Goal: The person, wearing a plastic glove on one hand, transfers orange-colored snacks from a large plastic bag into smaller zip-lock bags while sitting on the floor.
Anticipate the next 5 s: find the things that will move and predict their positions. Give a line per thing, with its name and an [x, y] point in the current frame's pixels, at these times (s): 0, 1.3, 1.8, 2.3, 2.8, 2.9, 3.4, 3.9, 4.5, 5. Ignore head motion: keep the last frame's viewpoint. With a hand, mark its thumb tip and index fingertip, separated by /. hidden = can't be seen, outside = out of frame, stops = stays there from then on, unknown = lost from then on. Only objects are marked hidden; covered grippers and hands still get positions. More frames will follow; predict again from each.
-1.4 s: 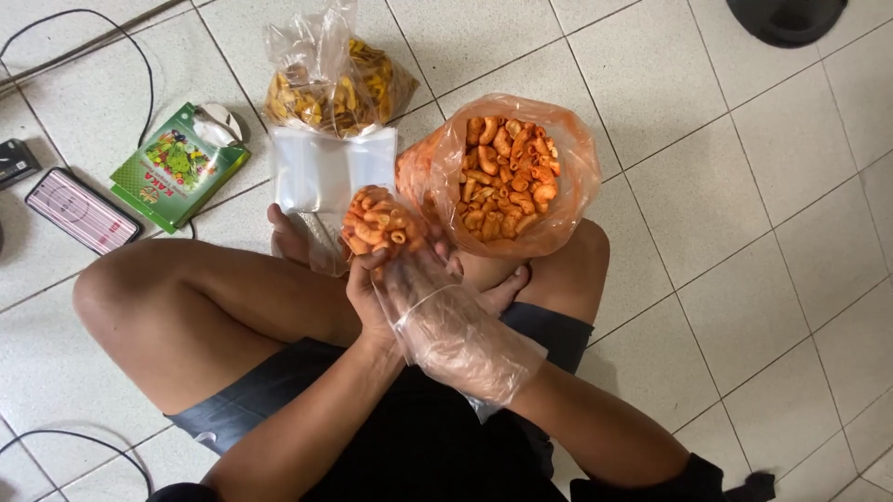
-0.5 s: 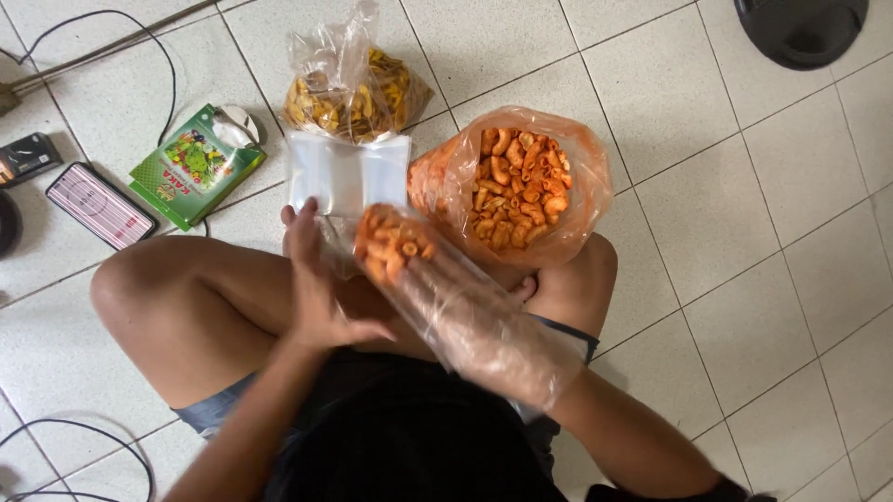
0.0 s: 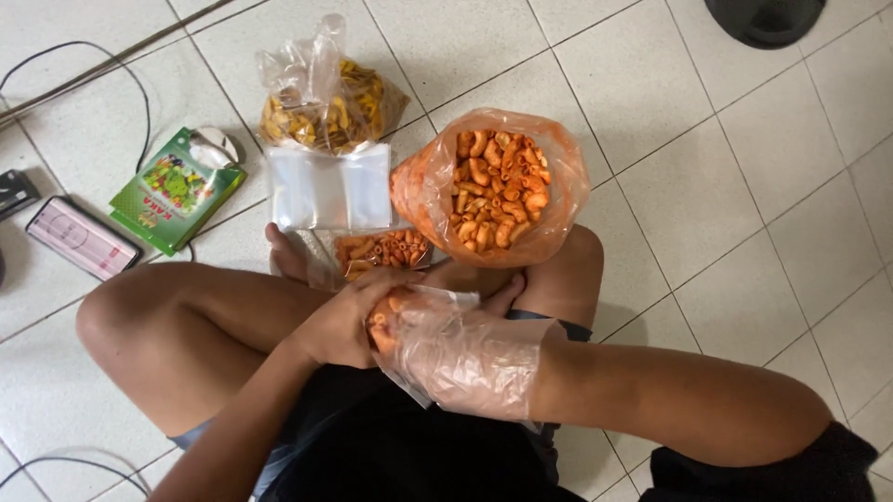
small clear zip-lock bag of orange snacks: [398, 332] [392, 284] [397, 286] [398, 277] [397, 285] stops
left hand: [412, 368]/[426, 286] [414, 301]/[382, 254] [418, 309]/[380, 247] [419, 308]/[377, 242] [418, 314]/[380, 246] [417, 314]/[381, 246] [418, 311]/[384, 245] [418, 317]/[385, 246] [422, 313]/[385, 246] [419, 320]/[386, 247]
right hand: [458, 228]/[467, 210] [494, 180]/[504, 177] [472, 187]/[488, 180] [435, 276]/[444, 265] [499, 192]/[510, 166] [484, 195]/[487, 176] [458, 214]/[463, 207] [432, 250]/[444, 232] [491, 179]/[488, 160] [495, 171]/[490, 177]

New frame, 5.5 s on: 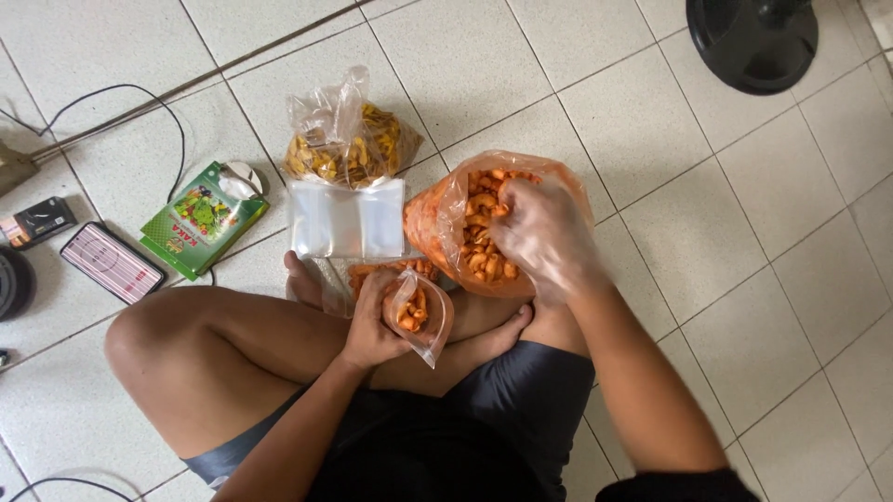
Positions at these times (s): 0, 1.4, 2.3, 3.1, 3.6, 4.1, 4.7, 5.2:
right hand: [502, 220]/[498, 220] [464, 214]/[471, 204] [456, 294]/[452, 272] [499, 210]/[492, 218] [493, 205]/[487, 196] [500, 261]/[499, 249] [515, 267]/[517, 251] [491, 219]/[491, 205]

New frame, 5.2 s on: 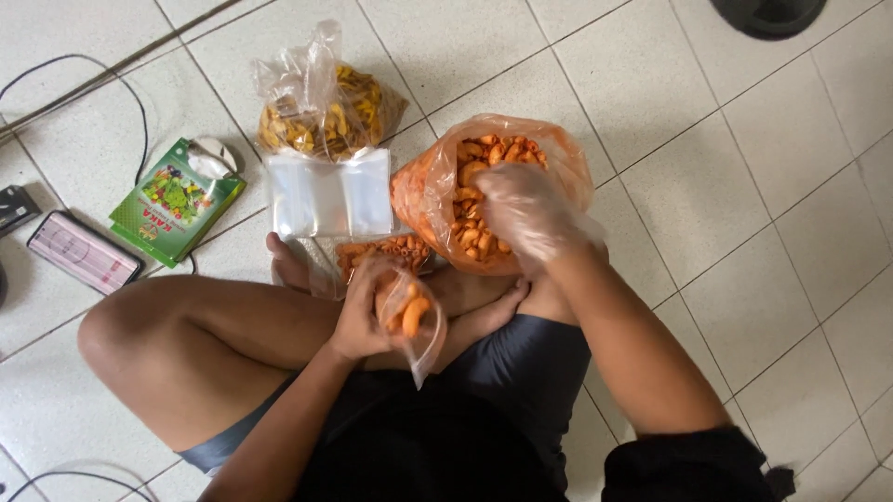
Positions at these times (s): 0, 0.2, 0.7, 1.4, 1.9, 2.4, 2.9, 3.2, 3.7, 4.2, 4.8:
small clear zip-lock bag of orange snacks: [410, 314] [415, 301] [418, 292] stops
left hand: [427, 333]/[399, 264] [425, 334]/[402, 262] [430, 324]/[408, 257] [428, 324]/[404, 254] [428, 326]/[405, 256] [427, 329]/[405, 258] [427, 312]/[397, 250] [426, 318]/[396, 253] stops
right hand: [482, 194]/[481, 178] [460, 196]/[466, 191] [465, 241]/[479, 223] [526, 195]/[532, 173] [491, 192]/[489, 193] [489, 182]/[493, 185] [460, 271]/[473, 277] [465, 268]/[475, 252] [504, 182]/[500, 182] [512, 166]/[503, 175] [431, 310]/[439, 293]

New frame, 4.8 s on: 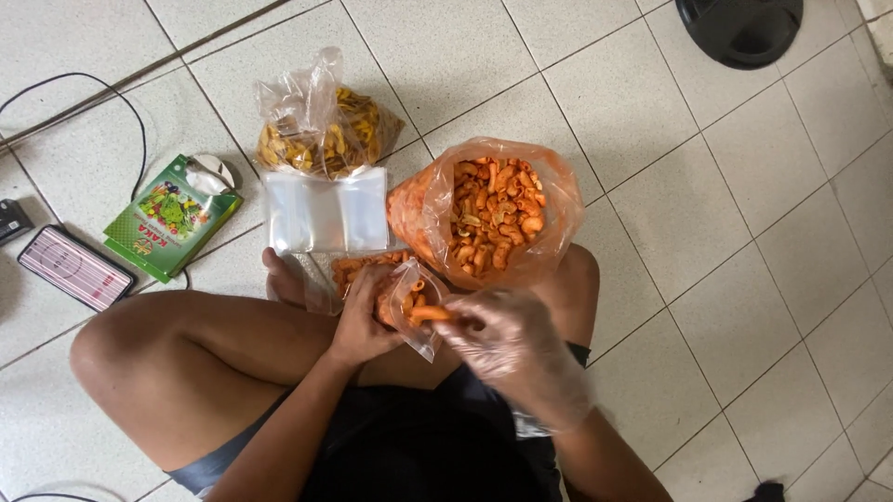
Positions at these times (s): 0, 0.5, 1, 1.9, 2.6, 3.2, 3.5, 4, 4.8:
right hand: [430, 323]/[438, 306] [528, 235]/[534, 220] [514, 246]/[516, 223] [505, 202]/[504, 218] [497, 240]/[504, 235] [439, 315]/[433, 305] [514, 247]/[518, 218] [440, 205]/[448, 196] [422, 201]/[429, 202]

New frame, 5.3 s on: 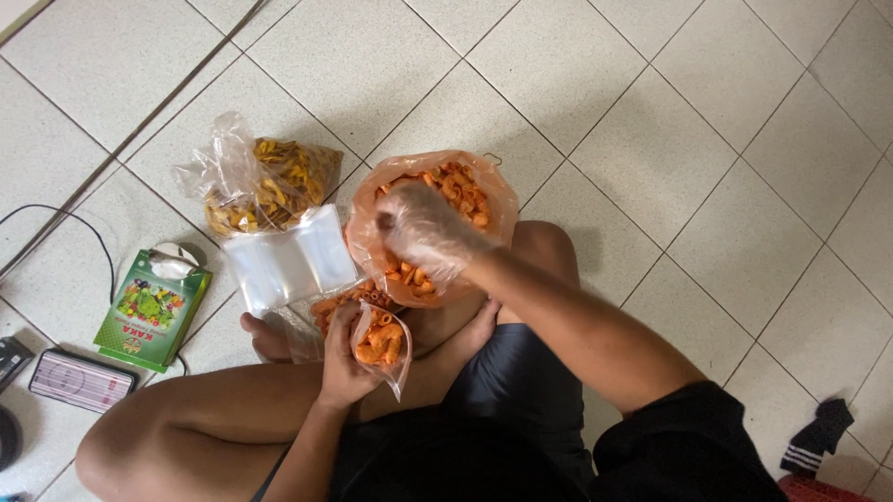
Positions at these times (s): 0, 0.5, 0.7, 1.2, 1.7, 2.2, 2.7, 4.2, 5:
left hand: [403, 360]/[365, 309] [401, 360]/[360, 307] [400, 359]/[363, 309] [404, 362]/[366, 309] [407, 360]/[366, 309] [400, 362]/[365, 310] [393, 370]/[358, 317] [351, 316]/[365, 333] [396, 368]/[366, 310]
right hand: [382, 229]/[382, 233] [337, 231]/[360, 246] [429, 223]/[424, 207] [481, 211]/[474, 194] [391, 257]/[392, 261] [405, 262]/[417, 266] [407, 279]/[417, 271] [375, 227]/[377, 235] [417, 306]/[424, 302]

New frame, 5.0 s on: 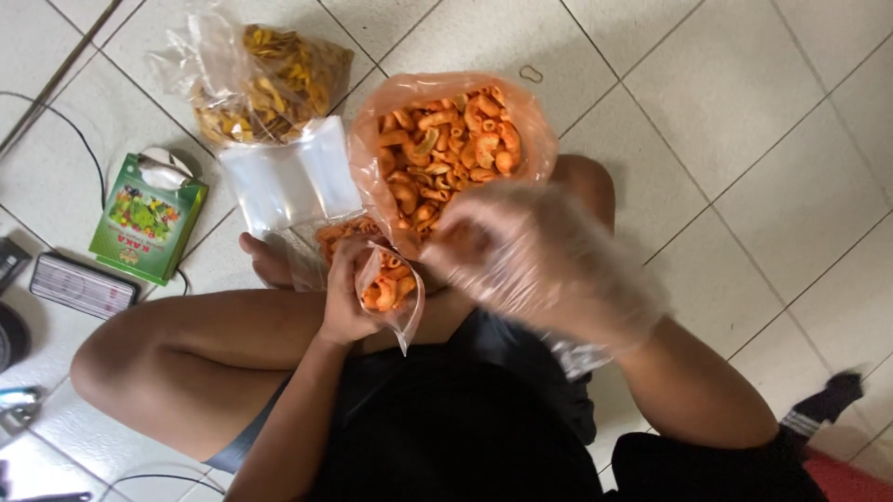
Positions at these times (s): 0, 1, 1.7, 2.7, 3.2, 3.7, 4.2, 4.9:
right hand: [432, 257]/[441, 252] [436, 185]/[448, 173] [448, 232]/[453, 226] [411, 129]/[413, 138] [407, 305]/[406, 268] [454, 163]/[443, 136] [475, 133]/[475, 141] [404, 322]/[400, 295]

